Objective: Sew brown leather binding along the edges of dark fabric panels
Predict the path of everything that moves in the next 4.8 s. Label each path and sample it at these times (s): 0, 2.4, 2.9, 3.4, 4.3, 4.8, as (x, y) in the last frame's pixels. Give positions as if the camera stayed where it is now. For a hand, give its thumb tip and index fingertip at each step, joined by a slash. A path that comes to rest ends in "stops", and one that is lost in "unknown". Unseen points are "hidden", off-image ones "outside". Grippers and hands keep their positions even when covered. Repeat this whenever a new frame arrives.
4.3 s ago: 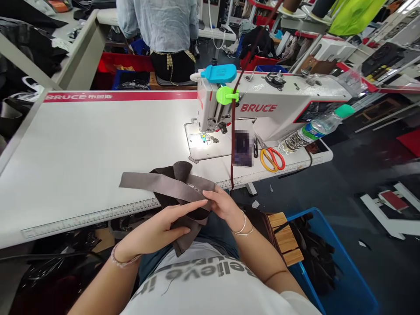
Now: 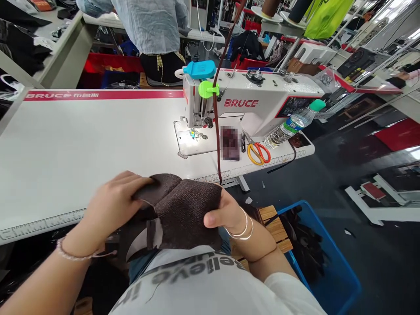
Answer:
dark fabric panel with grey backing: (176, 213) (148, 207) (129, 210) (163, 181) (170, 157) (170, 156)
left hand: (135, 194)/(151, 185) (141, 204)/(90, 180) unknown
right hand: (202, 224)/(191, 211) (173, 192)/(166, 191) (168, 198)/(158, 199) (182, 203)/(178, 208) (215, 188)/(213, 192) (187, 181)/(181, 175)

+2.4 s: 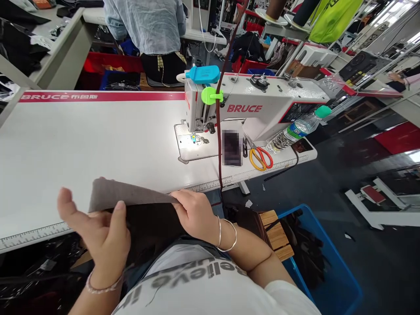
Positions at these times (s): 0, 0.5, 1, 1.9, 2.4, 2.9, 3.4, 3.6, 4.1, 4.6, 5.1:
dark fabric panel with grey backing: (148, 219) (127, 224) (163, 187) (171, 164) (171, 163) (170, 160) (170, 160) (170, 156) (169, 159) (169, 158) (178, 163)
brown leather binding strip: (219, 140) (219, 140) (219, 140) (218, 145) stops
right hand: (174, 202)/(166, 201) (168, 210)/(158, 211) (183, 211)/(179, 215) (216, 196)/(214, 199) (188, 189)/(182, 182) (187, 217)/(182, 222) (187, 195)/(180, 200) (189, 202)/(184, 209) (189, 195)/(185, 197) (197, 188)/(191, 191) (200, 178)/(194, 172)

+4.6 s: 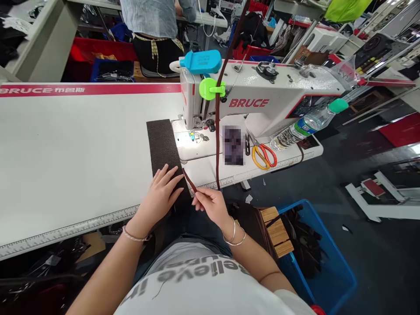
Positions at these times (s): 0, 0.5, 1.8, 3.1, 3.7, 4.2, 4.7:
dark fabric panel with grey backing: (165, 159) (175, 164) (177, 166) (184, 167) stops
brown leather binding strip: (217, 149) (217, 148) (243, 164) (195, 157) (271, 169) (286, 160) (249, 170)
left hand: (181, 188)/(183, 176) (186, 190)/(191, 183) (184, 185)/(184, 192) (174, 177)/(178, 181) (170, 176)/(174, 180) (167, 175)/(173, 180) (165, 174)/(169, 179)
right hand: (196, 192)/(190, 194) (199, 182)/(192, 174) (251, 185)/(245, 185) (209, 192)/(205, 179) (367, 223)/(363, 229) (417, 232)/outside (359, 228)/(344, 224)

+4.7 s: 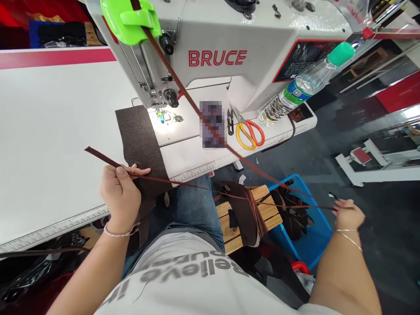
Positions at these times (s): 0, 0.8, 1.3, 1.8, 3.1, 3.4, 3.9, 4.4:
dark fabric panel with grey backing: (144, 156) (143, 158) (141, 155) (140, 155) (140, 154) (140, 155) (136, 154) (151, 156)
brown leather binding strip: (233, 151) (198, 140) (213, 145) (191, 144) (213, 142) (198, 140) (193, 133) (190, 129)
left hand: (120, 168)/(128, 173) (123, 169)/(134, 173) (127, 168)/(136, 173) (127, 169)/(137, 172) (132, 171)/(141, 175) (140, 173)/(149, 175) (146, 177)/(153, 181) (157, 186)/(169, 172)
right hand: (346, 199)/(332, 196) (204, 150)/(206, 130) (221, 167)/(222, 177) (245, 184)/(248, 191) (234, 186)/(233, 188) (209, 183)/(205, 181) (152, 186)/(152, 182) (162, 156)/(165, 161)

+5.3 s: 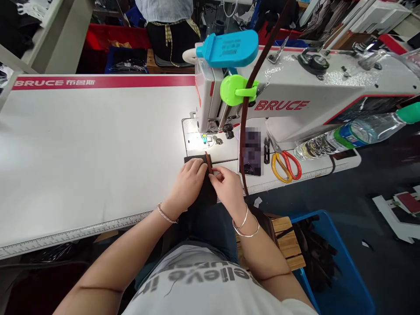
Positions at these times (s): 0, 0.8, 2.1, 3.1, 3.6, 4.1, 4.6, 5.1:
left hand: (205, 172)/(208, 170) (203, 163)/(210, 154) (198, 162)/(207, 153) (202, 162)/(208, 152) (202, 161)/(210, 153) (203, 161)/(208, 152) (202, 156)/(207, 148) (201, 155)/(208, 148)
right hand: (211, 174)/(209, 171) (211, 168)/(206, 161) (209, 164)/(204, 158) (208, 165)/(204, 157) (207, 164)/(205, 157) (206, 165)/(206, 158) (206, 161)/(207, 152) (205, 160)/(206, 152)

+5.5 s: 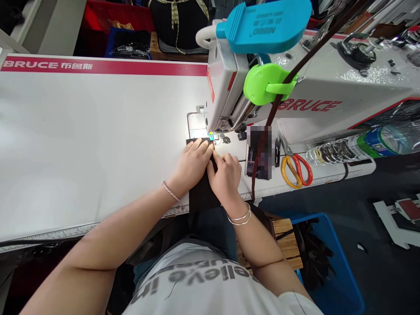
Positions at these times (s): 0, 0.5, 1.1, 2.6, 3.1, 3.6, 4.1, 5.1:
dark fabric panel with grey backing: (202, 188) (202, 188) (202, 188) (204, 175) (203, 175) stops
brown leather binding strip: (257, 153) (257, 154) (258, 156) (246, 159) (250, 161) stops
left hand: (208, 155)/(214, 146) (208, 155)/(213, 145) (207, 154)/(213, 145) (212, 204)/(218, 189) (215, 206)/(218, 190) (215, 205)/(218, 190) (212, 205)/(218, 191) (216, 204)/(218, 190)
right hand: (211, 160)/(212, 150) (210, 160)/(212, 149) (210, 160)/(212, 149) (223, 211)/(220, 209) (224, 217)/(218, 219) (222, 216)/(217, 220) (225, 212)/(219, 216) (225, 211)/(219, 215)

